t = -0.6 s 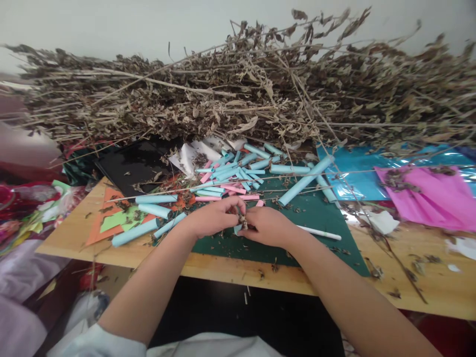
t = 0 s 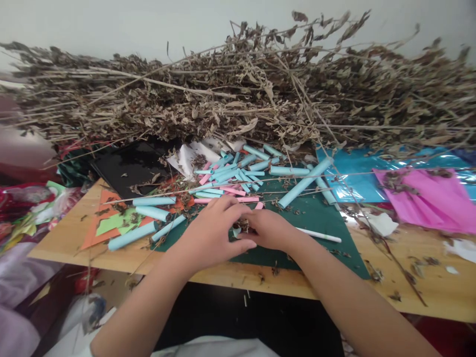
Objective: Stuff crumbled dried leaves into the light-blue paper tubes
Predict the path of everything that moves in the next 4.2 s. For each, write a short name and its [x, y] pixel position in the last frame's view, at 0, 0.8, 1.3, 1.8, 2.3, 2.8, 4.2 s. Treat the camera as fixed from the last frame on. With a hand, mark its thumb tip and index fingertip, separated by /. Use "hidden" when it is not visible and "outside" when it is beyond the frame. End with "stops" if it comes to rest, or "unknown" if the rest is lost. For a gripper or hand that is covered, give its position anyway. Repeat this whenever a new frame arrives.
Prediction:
clump of crumbled dried leaves: [242, 225] [236, 222] [237, 216] [240, 222] [239, 226] hidden hidden
left hand: [247, 239]/[250, 217] [235, 221]/[236, 198] [233, 225]/[238, 225] [234, 227]/[237, 228] [238, 224]/[238, 230] [239, 224]/[236, 220] [239, 223]/[241, 220]

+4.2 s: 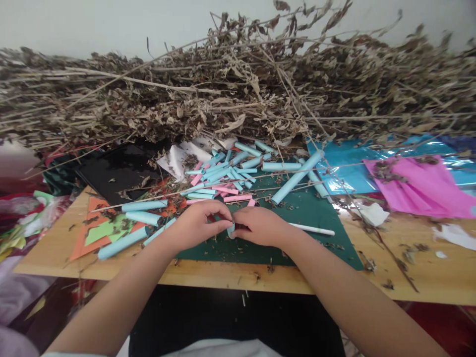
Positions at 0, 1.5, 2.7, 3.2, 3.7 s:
light-blue paper tube: [231, 230] [228, 237] [224, 260] [237, 241] [253, 237]
thin white stick: [312, 229] [312, 229] [254, 286] [250, 293] [424, 279]
left hand: [230, 223]/[233, 221] [220, 234]/[227, 233] [210, 239]/[219, 238] [249, 241]/[248, 253] [274, 247]/[261, 249]
right hand: [233, 234]/[235, 229] [276, 213]/[277, 209] [240, 295]/[225, 277] [242, 280]/[231, 276] unknown

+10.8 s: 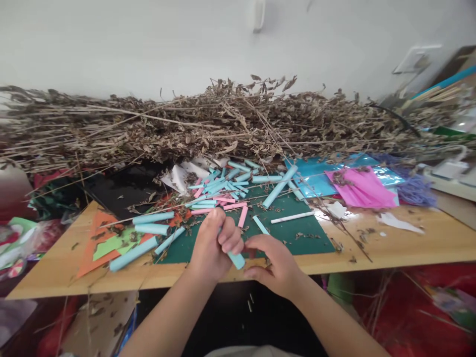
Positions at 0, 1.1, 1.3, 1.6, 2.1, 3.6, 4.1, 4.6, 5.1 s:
light-blue paper tube: [234, 255] [221, 257] [221, 258] [222, 264] [231, 272] [247, 242] [251, 241] stops
thin white stick: [292, 217] [292, 217] [292, 217] [292, 217] [292, 217] [289, 196] [261, 213] [246, 222] [298, 219]
left hand: [228, 216]/[223, 234] [220, 215]/[214, 230] [216, 216]/[218, 223] [217, 221]/[220, 229] [228, 228]/[229, 236] [265, 254]/[262, 258] [266, 251]/[264, 254] [263, 251]/[265, 251] [266, 252]/[261, 255]
right hand: [243, 278]/[241, 248] [226, 275]/[218, 257] [233, 270]/[217, 264] [233, 273]/[219, 270] [240, 277]/[227, 276] [288, 200]/[286, 202] [282, 193]/[281, 216] [258, 214]/[259, 233] [313, 195]/[312, 222]

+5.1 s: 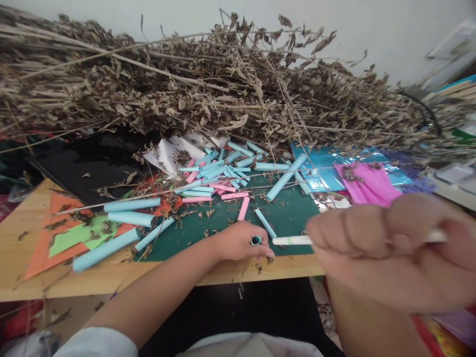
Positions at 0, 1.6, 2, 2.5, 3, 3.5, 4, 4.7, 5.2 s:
light-blue paper tube: [256, 240] [243, 230] [207, 217] [233, 239] [239, 246] [247, 261] [244, 259] [259, 241] [260, 235]
thin white stick: [357, 238] [323, 222] [298, 198] [294, 207] [294, 207] [294, 207] [294, 207] [282, 211] [352, 227]
left hand: [276, 257]/[266, 256] [242, 203]/[250, 217] [197, 175]/[205, 203] [230, 192]/[233, 221] [233, 202]/[237, 233] [238, 213]/[241, 243] [242, 208]/[241, 240] [284, 241]/[265, 250] [278, 236]/[271, 248]
right hand: [427, 215]/[392, 250] [336, 221]/[320, 234] [259, 215]/[256, 209] [232, 261]/[230, 239] [250, 268]/[241, 254] [256, 275]/[266, 294] [253, 268]/[261, 289] [279, 212]/[278, 210] [459, 204]/[357, 224]

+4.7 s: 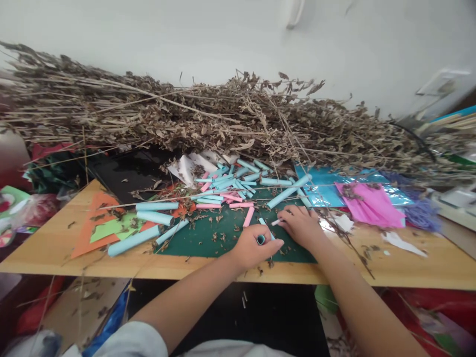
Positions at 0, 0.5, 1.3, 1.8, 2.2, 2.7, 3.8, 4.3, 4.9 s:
light-blue paper tube: [260, 239] [262, 236] [261, 237] [262, 237] [261, 237] [261, 237] [244, 233] [256, 253] [246, 248]
thin white stick: [283, 219] [317, 215] [276, 220] [268, 225] [272, 226] [283, 209] [316, 255] [280, 259] [283, 261]
left hand: [281, 240]/[265, 247] [277, 237]/[271, 248] [277, 242]/[275, 244] [277, 247]/[272, 245] [278, 245]/[272, 245] [276, 241]/[262, 246] [239, 203]/[232, 219] [254, 215]/[246, 232] [242, 215]/[236, 230]
right hand: [281, 221]/[280, 219] [373, 199]/[323, 215] [294, 201]/[289, 225] [279, 205]/[281, 223] [286, 209]/[284, 215] [285, 208]/[281, 211] [297, 250]/[294, 259] [260, 255]/[267, 261] [266, 264]/[269, 264]

